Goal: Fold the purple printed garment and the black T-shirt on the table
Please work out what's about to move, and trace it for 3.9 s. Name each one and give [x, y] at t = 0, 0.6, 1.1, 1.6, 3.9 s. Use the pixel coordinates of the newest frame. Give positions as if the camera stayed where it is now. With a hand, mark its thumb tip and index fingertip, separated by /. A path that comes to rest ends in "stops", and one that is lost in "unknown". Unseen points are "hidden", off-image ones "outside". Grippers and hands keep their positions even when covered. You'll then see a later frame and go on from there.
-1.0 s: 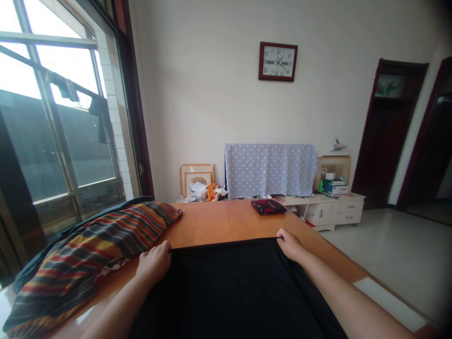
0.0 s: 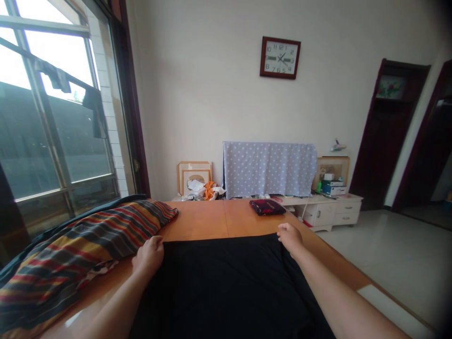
black T-shirt: [226, 287] [225, 295] [225, 286] [225, 288] [226, 306]
left hand: [163, 240]/[163, 238] [148, 251]/[150, 247] [165, 252]/[169, 243] [171, 246]/[171, 240] [161, 284]/[156, 284]
right hand: [281, 229]/[278, 228] [268, 236]/[267, 232] [256, 256]/[254, 257] [255, 255]/[254, 258] [257, 273]/[254, 265]

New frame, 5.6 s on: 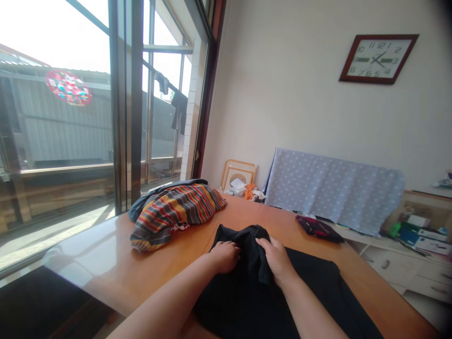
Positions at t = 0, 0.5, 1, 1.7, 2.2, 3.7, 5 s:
black T-shirt: [267, 290] [274, 277] [275, 279] [275, 293] [285, 300] [295, 308] [293, 313]
left hand: [242, 261]/[244, 256] [227, 253]/[230, 242] [217, 232]/[219, 233] [215, 250]/[213, 251] [219, 283]/[208, 287] [247, 331]/[250, 330] [209, 291]/[210, 284]
right hand: [258, 239]/[254, 239] [235, 267]/[231, 265] [242, 277]/[246, 284] [284, 308]/[283, 314] outside outside outside

